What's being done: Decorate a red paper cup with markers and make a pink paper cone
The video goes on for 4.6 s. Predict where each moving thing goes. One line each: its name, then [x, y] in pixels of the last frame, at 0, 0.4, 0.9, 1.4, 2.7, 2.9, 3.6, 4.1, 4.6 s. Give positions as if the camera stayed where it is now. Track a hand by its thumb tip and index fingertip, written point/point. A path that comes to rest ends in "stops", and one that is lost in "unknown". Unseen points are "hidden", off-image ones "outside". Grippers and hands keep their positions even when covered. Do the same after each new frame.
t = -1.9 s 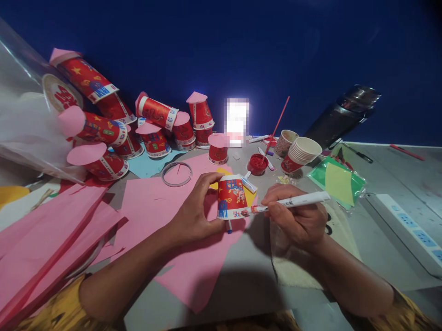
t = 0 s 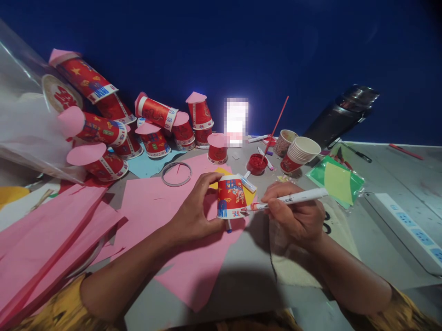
red patterned paper cup with white base: [231, 198] [226, 192] [225, 189] [225, 190] [231, 189] [229, 193] [223, 183] [218, 178] [208, 171]
white marker with red tip: [286, 200] [281, 199] [273, 190] [278, 191] [260, 190] [257, 188] [280, 187] [270, 187] [252, 185]
left hand: [231, 217]/[228, 178] [230, 213]/[225, 173] [226, 212]/[221, 170] [230, 209]/[219, 172] [226, 216]/[221, 164] [219, 213]/[229, 168] [219, 202]/[215, 164] [218, 196]/[209, 163] [217, 185]/[199, 156]
right hand: [267, 199]/[262, 204] [263, 193]/[256, 187] [257, 187]/[253, 179] [260, 192]/[254, 188] [238, 206]/[244, 166] [235, 211]/[239, 170] [258, 190]/[252, 172] [255, 189]/[246, 174] [247, 197]/[235, 176]

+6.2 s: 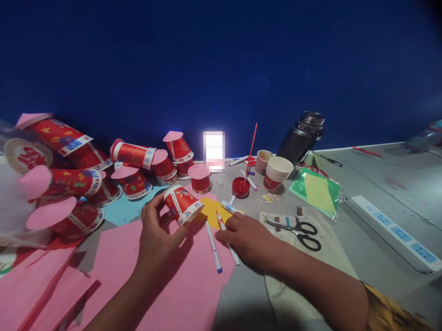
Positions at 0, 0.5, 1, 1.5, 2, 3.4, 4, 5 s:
red patterned paper cup with white base: [182, 205] [183, 205] [187, 206] [188, 210] [181, 212] [181, 255] stops
short red cup with pink cone top: [200, 178] [200, 178] [200, 178] [200, 178] [200, 178] [200, 178] [200, 177] [191, 195]
left hand: [193, 215]/[169, 194] [196, 212]/[170, 194] [196, 215]/[173, 193] [196, 220]/[171, 195] [178, 231]/[171, 203] [172, 175]/[176, 162] [203, 185]/[194, 156] [195, 200]/[183, 167]
right hand: [224, 240]/[219, 239] [256, 193]/[255, 197] [291, 167]/[289, 186] [277, 176]/[278, 189] [256, 202]/[260, 214] [244, 221]/[248, 232] [237, 221]/[239, 233] [235, 226]/[239, 237]

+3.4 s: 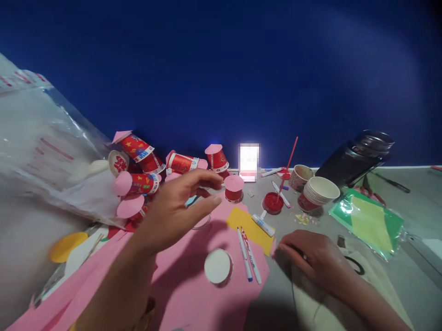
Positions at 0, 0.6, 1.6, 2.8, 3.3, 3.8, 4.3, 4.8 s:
short red cup with pink cone top: [233, 188] [234, 186] [227, 205] stops
stack of red paper cups: [317, 195] [317, 195] [317, 195] [317, 195] [317, 195] [317, 195] [317, 192] [331, 193]
left hand: [222, 195]/[224, 181] [238, 194]/[231, 166] [232, 210]/[222, 177] [202, 221]/[202, 201] [201, 219]/[201, 201] stops
right hand: [281, 244]/[283, 253] [271, 239]/[272, 250] [269, 243]/[271, 253] [292, 220]/[291, 230] [298, 217]/[297, 225] [292, 220]/[285, 208] [306, 194]/[326, 177] [326, 195]/[342, 185]

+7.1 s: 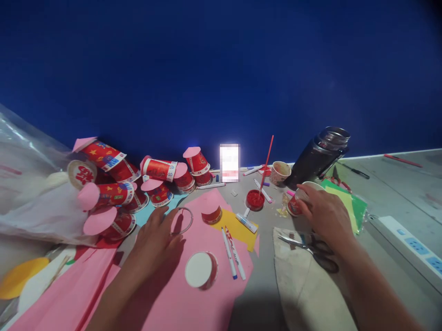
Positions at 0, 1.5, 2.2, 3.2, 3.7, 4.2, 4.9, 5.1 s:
red patterned paper cup with white base: [201, 270] [195, 252] [193, 243] [175, 250] [190, 254] [190, 256] stops
white marker with red tip: [235, 253] [235, 253] [235, 253] [235, 253] [235, 253] [234, 240] [241, 230] [241, 229]
white marker with blue end: [229, 253] [229, 253] [229, 253] [229, 253] [229, 253] [227, 236] [235, 230] [235, 231]
stack of red paper cups: [304, 198] [287, 190] stops
left hand: [177, 230]/[179, 210] [201, 273]/[178, 233] [193, 255]/[191, 233] [167, 265]/[183, 237] [192, 272]/[190, 256] [168, 277]/[150, 254] [187, 257]/[181, 237] [174, 251]/[172, 233]
right hand: [300, 198]/[298, 188] [238, 258]/[239, 260] [241, 248]/[239, 251] [241, 247]/[239, 251] [241, 247]/[239, 252] [232, 267]/[232, 259] [244, 245]/[244, 246] [244, 246]/[244, 246]

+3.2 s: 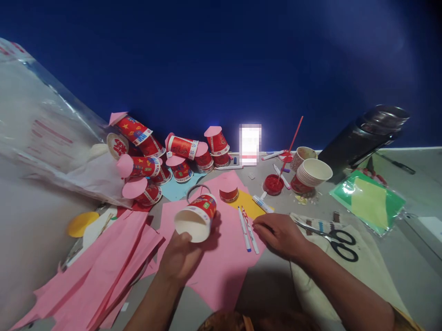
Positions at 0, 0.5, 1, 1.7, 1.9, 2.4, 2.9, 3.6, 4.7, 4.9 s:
red patterned paper cup with white base: [196, 219] [209, 224] [210, 226] [209, 226] [209, 227] [209, 227] [208, 226] [208, 180] stops
white marker with red tip: [251, 231] [251, 231] [249, 218] [257, 210] stops
white marker with blue end: [244, 230] [244, 230] [242, 214] [251, 209] stops
thin roll of tape: [199, 195] [199, 195] [199, 195] [199, 195] [199, 195] [199, 195] [199, 195] hidden [178, 204] [157, 219]
left hand: [191, 229]/[202, 209] [209, 240]/[209, 226] [191, 240]/[176, 219] [207, 226]/[201, 209] [196, 219]/[193, 204] [186, 210]/[196, 202] [209, 235]/[207, 213] [206, 180]/[193, 163] [176, 215]/[178, 217] [161, 233]/[158, 237]
right hand: [255, 225]/[253, 228] [255, 225]/[253, 229] [246, 241]/[246, 235] [257, 224]/[257, 225] [258, 224]/[258, 225] [258, 226]/[258, 226] [258, 226]/[258, 227] [258, 226]/[257, 225] [240, 226]/[244, 218] [239, 223]/[241, 215]

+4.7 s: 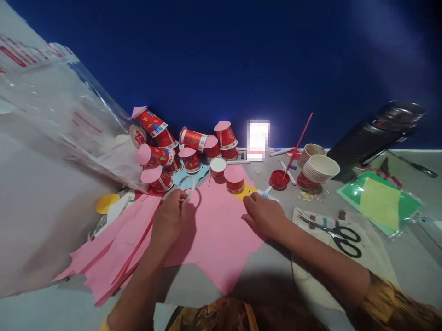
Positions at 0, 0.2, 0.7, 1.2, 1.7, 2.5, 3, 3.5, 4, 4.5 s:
white marker with red tip: [261, 199] [261, 199] [261, 199] [261, 199] [265, 203] [277, 196] stops
white marker with blue end: [256, 199] [256, 199] [256, 199] [256, 199] [260, 203] [269, 206] stops
thin roll of tape: [189, 189] [170, 200] [185, 209] [212, 232] [212, 231] [210, 230] stops
yellow paper piece: [247, 191] [247, 191] [247, 191] [247, 191] [247, 191] [249, 199] [246, 204] [237, 218] [237, 230] [243, 233]
left hand: [186, 199]/[188, 201] [173, 212]/[171, 216] [186, 226]/[186, 227] [209, 250]/[213, 251] [209, 246]/[211, 246] [207, 247]/[210, 245] [204, 243]/[207, 238] [243, 233]/[243, 231] [242, 234]/[239, 235] [243, 233]/[240, 235]
right hand: [245, 215]/[248, 208] [243, 212]/[246, 206] [244, 223]/[245, 211] [252, 232]/[255, 236] [265, 214]/[274, 202] [266, 214]/[264, 216] [259, 220]/[261, 223] [248, 243]/[245, 247] [242, 246]/[239, 239] [242, 246]/[240, 233]

